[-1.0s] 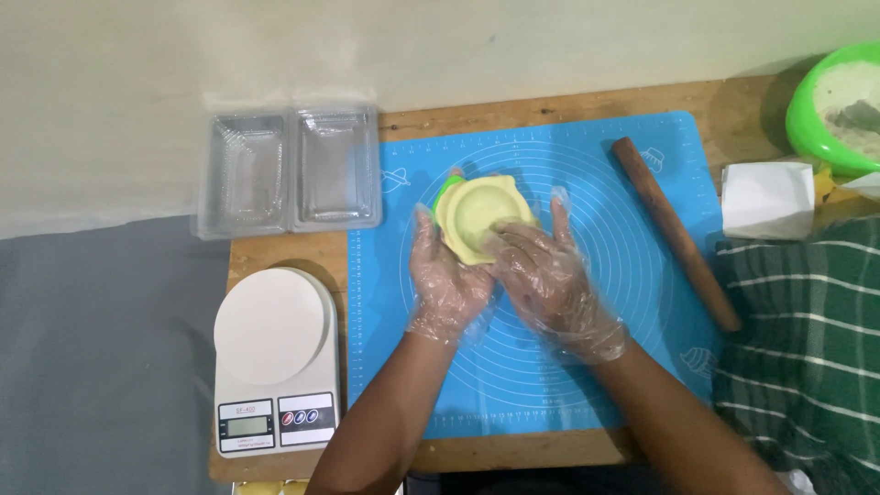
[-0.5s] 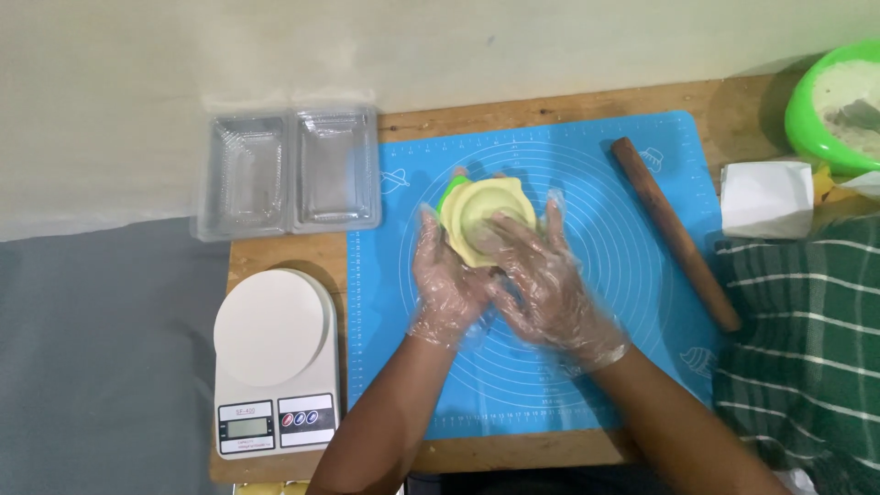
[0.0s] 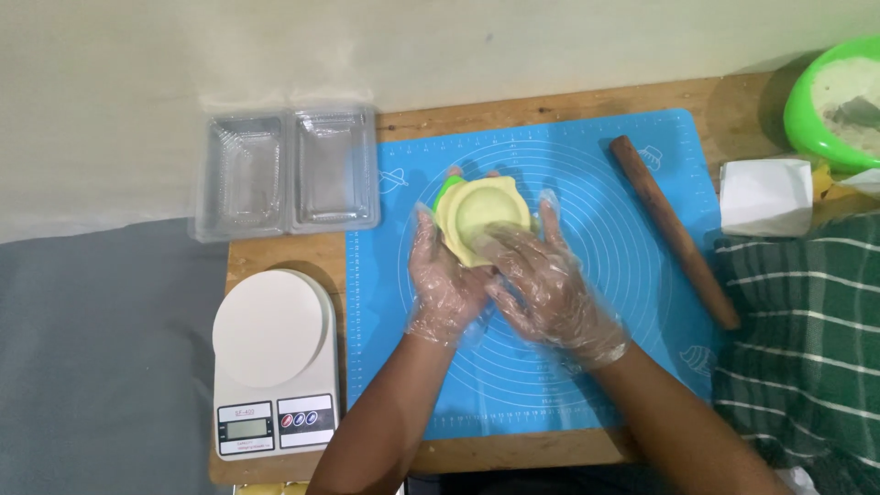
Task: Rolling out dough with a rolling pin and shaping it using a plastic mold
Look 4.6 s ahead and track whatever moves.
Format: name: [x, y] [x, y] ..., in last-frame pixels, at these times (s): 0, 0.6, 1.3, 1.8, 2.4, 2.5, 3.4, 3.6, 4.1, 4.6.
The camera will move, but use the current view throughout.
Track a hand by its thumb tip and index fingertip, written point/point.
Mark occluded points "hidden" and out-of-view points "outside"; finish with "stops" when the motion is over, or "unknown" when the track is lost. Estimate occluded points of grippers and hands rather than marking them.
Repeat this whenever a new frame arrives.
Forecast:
right hand: [481, 286]/[477, 248] [478, 284]/[477, 232] [489, 291]/[479, 247] [483, 281]/[485, 242] [478, 288]/[476, 235] [475, 280]/[478, 229] [473, 291]/[476, 246] [476, 302]/[472, 256] [484, 293]/[486, 250] [484, 275]/[496, 230]

